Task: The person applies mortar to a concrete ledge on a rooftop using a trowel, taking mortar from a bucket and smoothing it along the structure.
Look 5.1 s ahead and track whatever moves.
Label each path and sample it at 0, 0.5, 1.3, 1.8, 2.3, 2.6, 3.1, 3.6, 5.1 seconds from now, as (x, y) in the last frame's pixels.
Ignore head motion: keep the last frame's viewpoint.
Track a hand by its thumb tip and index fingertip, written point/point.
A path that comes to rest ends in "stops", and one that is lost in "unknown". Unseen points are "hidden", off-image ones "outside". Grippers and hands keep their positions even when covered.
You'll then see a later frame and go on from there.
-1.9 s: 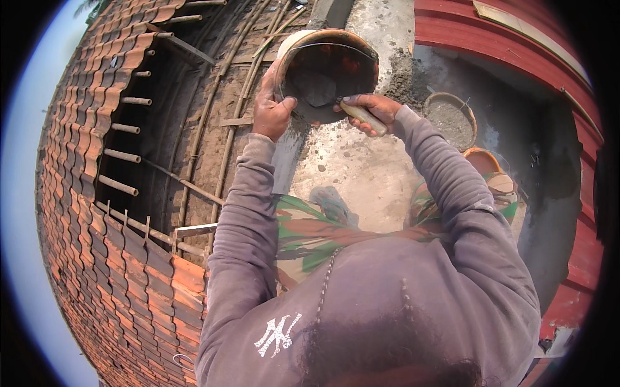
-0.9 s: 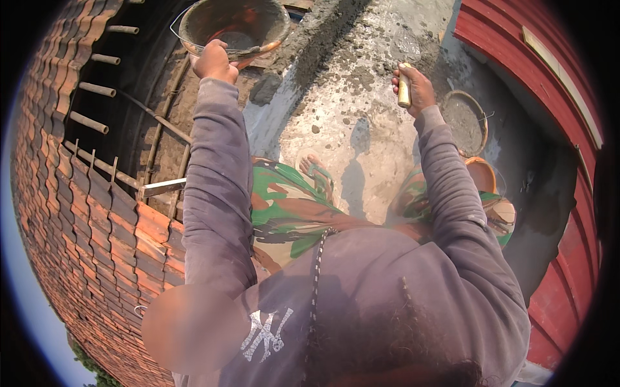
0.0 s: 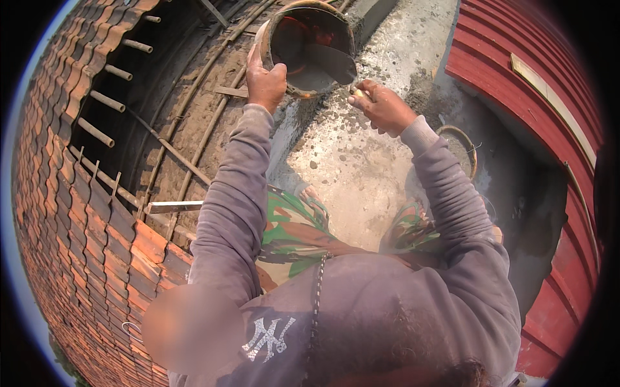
nearly empty mortar-stained orange bucket: (308, 48) (344, 52) (349, 55) (374, 72) (375, 73) (379, 76) (261, 49) (238, 56) (477, 273)
wooden-handled trowel: (344, 77) (362, 61) (381, 74) (374, 95) (400, 94) (381, 106) (396, 68) (385, 118) hidden
left hand: (282, 65)/(269, 36) (310, 69)/(300, 36) (314, 70)/(303, 36) (340, 83)/(332, 54) (340, 85)/(334, 50) (336, 84)/(337, 48) (248, 74)/(232, 60) (228, 77)/(204, 71) (271, 115)/(265, 97)
right hand: (354, 91)/(361, 84) (371, 90)/(374, 73) (387, 95)/(396, 88) (375, 109)/(371, 112) (405, 99)/(403, 102) (400, 104)/(382, 111) (412, 87)/(391, 76) (359, 129)/(371, 126) (463, 287)/(460, 290)

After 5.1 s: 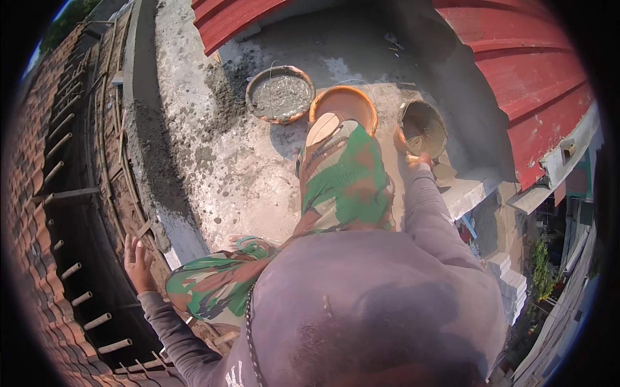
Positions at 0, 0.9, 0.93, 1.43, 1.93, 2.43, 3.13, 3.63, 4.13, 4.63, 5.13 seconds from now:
wooden-handled trowel: hidden (272, 39) (269, 43) (259, 51) (254, 83) (240, 78) (218, 82) (216, 97) (218, 99) (216, 102) (218, 109)
orange bucket full of mortar: (280, 95) (277, 99) (274, 103) (248, 132) (256, 149) (252, 156) stops
left hand: (141, 246)/(132, 237) (256, 315)/(249, 321) (257, 316)/(250, 322) (259, 312)/(252, 322) (251, 303)/(244, 316) (219, 305)/(216, 316) (215, 333)/(219, 335) (210, 323)/(210, 322) (209, 324)/(203, 329) (208, 316)/(204, 317) (209, 341)/(205, 353)
right hand: (423, 154)/(426, 157) (259, 50)/(266, 48) (263, 49)/(270, 48) (252, 56)/(256, 57) (259, 100)/(260, 95) (253, 92)/(257, 88) (234, 94)/(238, 91) (233, 103)/(242, 100) (236, 107)/(245, 102) (235, 109)/(244, 104) (236, 113)/(246, 111)

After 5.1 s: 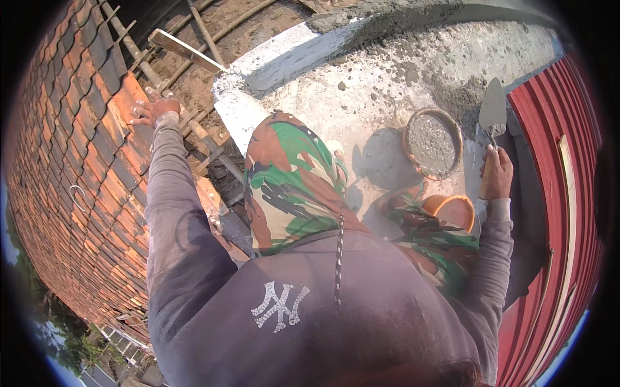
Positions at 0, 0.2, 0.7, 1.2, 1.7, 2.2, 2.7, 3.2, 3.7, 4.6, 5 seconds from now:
wooden-handled trowel: (492, 128) (478, 131) (457, 159) (429, 151) (445, 154) (347, 42) (261, 39) (264, 76) (262, 73) (260, 75) (338, 51)
left hand: (174, 93)/(154, 92) (201, 102)/(179, 105) (223, 126)/(217, 138) (223, 116)/(217, 131) (228, 112)/(220, 129) (234, 113)/(226, 129) stops
right hand: (490, 147)/(487, 154) (477, 155)/(476, 155) (459, 171)/(463, 173) (431, 162)/(429, 169) (455, 165)/(455, 177) (364, 51)/(375, 60) (282, 46)/(289, 36) (270, 78)/(283, 90) (272, 75)/(292, 77) (268, 80)/(285, 77) (345, 60)/(358, 68)

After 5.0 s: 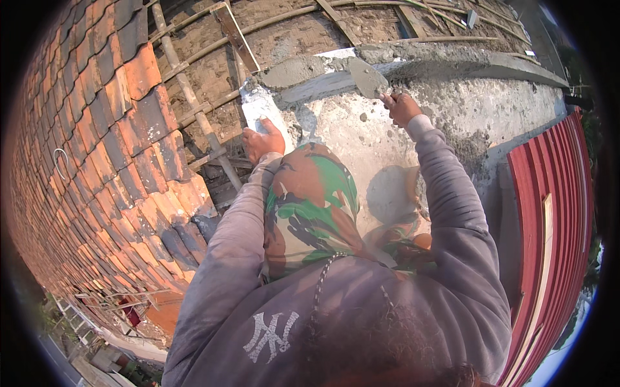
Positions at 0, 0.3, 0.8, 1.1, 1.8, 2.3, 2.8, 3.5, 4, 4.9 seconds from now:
wooden-handled trowel: (375, 86) (450, 165) (443, 198) (441, 170) (369, 50) (344, 79) (367, 78) (418, 83) (448, 200) (433, 49)
left hand: (262, 119)/(246, 132) (250, 122)/(235, 136) (244, 118)/(235, 130) (249, 119)/(236, 133) stops
right hand: (380, 97)/(388, 107) (454, 180)/(459, 182) (448, 210)/(446, 218) (448, 179)/(449, 189) (386, 67)/(391, 63) (357, 88)/(364, 93) (370, 84)/(371, 99) (419, 93)/(424, 100) (449, 213)/(452, 213) (447, 72)/(450, 68)

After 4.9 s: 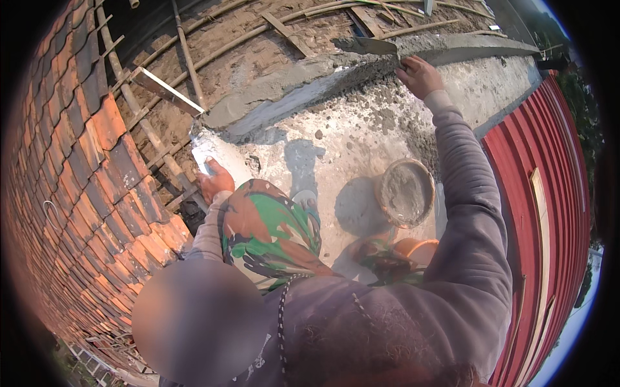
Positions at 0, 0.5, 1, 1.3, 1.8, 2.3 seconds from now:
wooden-handled trowel: (383, 49) (381, 72) (394, 73) (394, 74) (369, 70) (305, 123)
right hand: (401, 72)/(404, 67) (392, 89)/(399, 87) (403, 91)/(409, 89) (405, 90)/(411, 90) (375, 76)/(382, 81) (321, 129)/(330, 141)

